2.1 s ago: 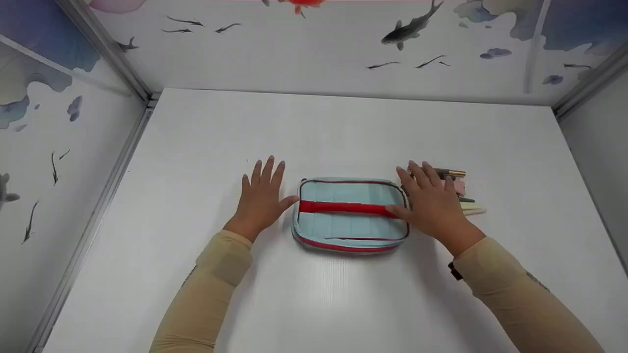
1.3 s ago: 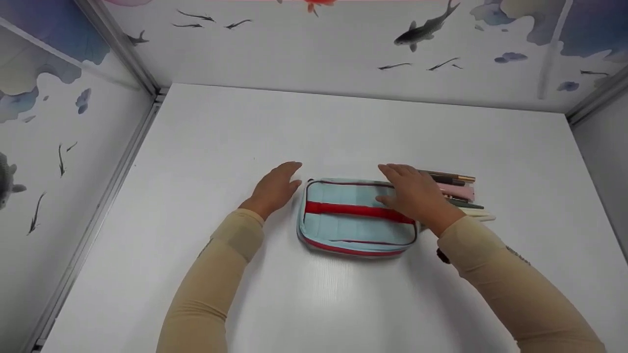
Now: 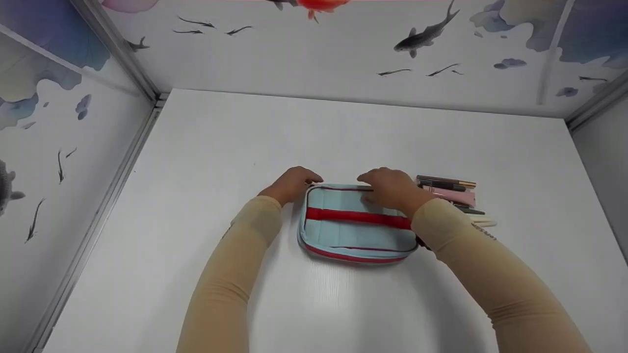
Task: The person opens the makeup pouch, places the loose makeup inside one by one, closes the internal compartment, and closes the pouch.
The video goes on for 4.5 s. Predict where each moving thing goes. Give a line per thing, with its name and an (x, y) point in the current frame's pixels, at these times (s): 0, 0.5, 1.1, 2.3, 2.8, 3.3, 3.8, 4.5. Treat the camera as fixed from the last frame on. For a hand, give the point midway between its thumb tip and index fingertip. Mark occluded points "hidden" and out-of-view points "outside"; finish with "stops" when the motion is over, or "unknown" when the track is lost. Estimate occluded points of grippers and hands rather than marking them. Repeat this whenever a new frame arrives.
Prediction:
left hand: (319, 184) (323, 189) (321, 189) (313, 193) (305, 203) (302, 215) (300, 220) (296, 215)

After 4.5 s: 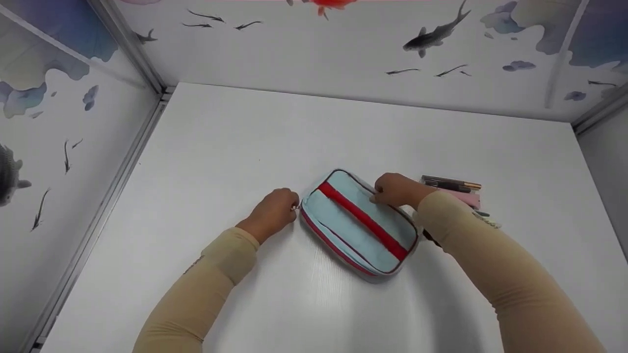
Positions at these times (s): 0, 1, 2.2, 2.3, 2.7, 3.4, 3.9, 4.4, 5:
light blue makeup pouch with red handle and lining: (359, 223) (355, 222) (352, 202) (353, 200) (350, 201) (345, 190) (350, 180) (350, 178) (347, 170)
left hand: (301, 212) (304, 202) (325, 242) (328, 245) (326, 246) (302, 212) (306, 205) (318, 219) (332, 219)
right hand: (377, 199) (378, 206) (385, 187) (386, 186) (385, 189) (377, 192) (382, 184) (381, 183) (379, 177)

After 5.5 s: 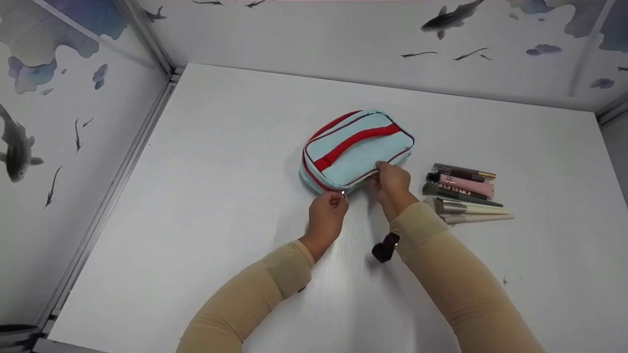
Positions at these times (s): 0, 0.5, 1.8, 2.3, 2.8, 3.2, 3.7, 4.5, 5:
light blue makeup pouch with red handle and lining: (355, 152) (354, 153) (357, 155) (356, 156) (357, 156) (357, 157) (356, 164) (356, 175) (360, 183)
left hand: (351, 200) (354, 200) (330, 198) (297, 157) (317, 139) (320, 144) (319, 160) (326, 188) (342, 210)
right hand: (383, 165) (379, 167) (379, 173) (379, 178) (377, 180) (378, 181) (384, 182) (393, 181) (399, 179)

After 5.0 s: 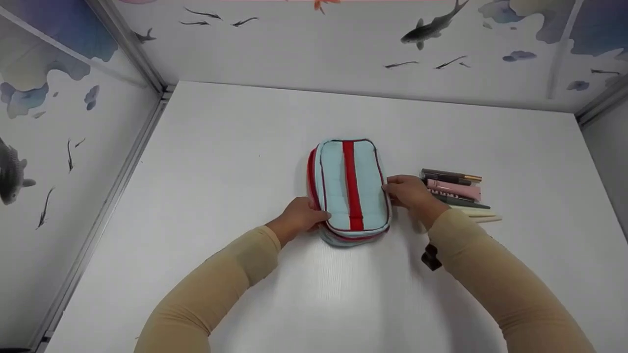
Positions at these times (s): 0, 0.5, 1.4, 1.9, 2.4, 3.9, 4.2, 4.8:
left hand: (332, 218) (342, 228) (350, 239) (307, 201) (299, 171) (323, 157) (319, 159) (307, 167)
right hand: (387, 185) (386, 181) (384, 180) (400, 181) (409, 206) (391, 234) (392, 232) (392, 221)

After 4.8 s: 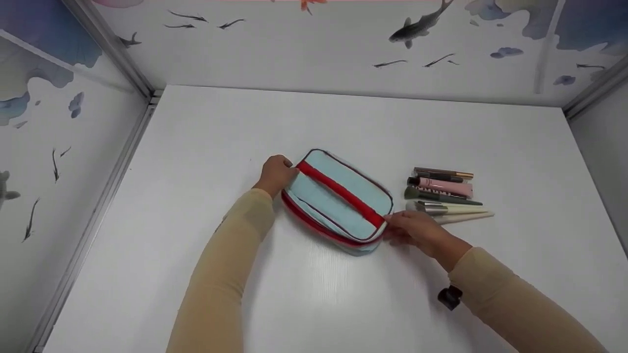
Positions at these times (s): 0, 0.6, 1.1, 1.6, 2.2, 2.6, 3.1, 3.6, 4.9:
light blue makeup pouch with red handle and lining: (337, 201) (339, 203) (339, 208) (341, 214) stops
left hand: (299, 169) (294, 183) (292, 198) (291, 209) (291, 212) (293, 212) (280, 207) (283, 217) (290, 203)
right hand: (386, 221) (392, 211) (394, 207) (395, 206) (398, 209) (398, 208) (410, 211) (406, 219) (404, 209)

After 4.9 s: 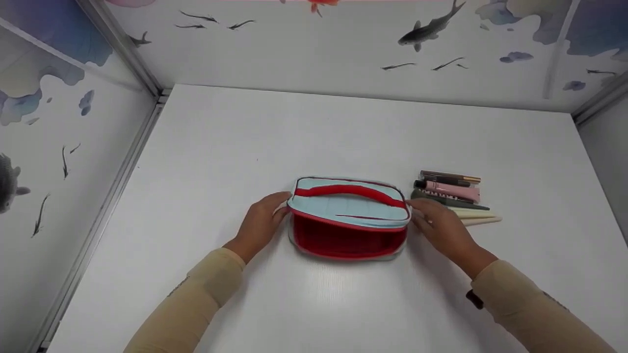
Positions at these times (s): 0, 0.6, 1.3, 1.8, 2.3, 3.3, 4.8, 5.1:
light blue makeup pouch with red handle and lining: (348, 218) (348, 212) (350, 202) (350, 195) stops
left hand: (296, 204) (300, 180) (305, 158) (305, 151) (307, 148) (308, 146) (307, 153) (305, 155)
right hand: (411, 212) (413, 193) (412, 176) (410, 169) (409, 166) (406, 164) (408, 165) (414, 171)

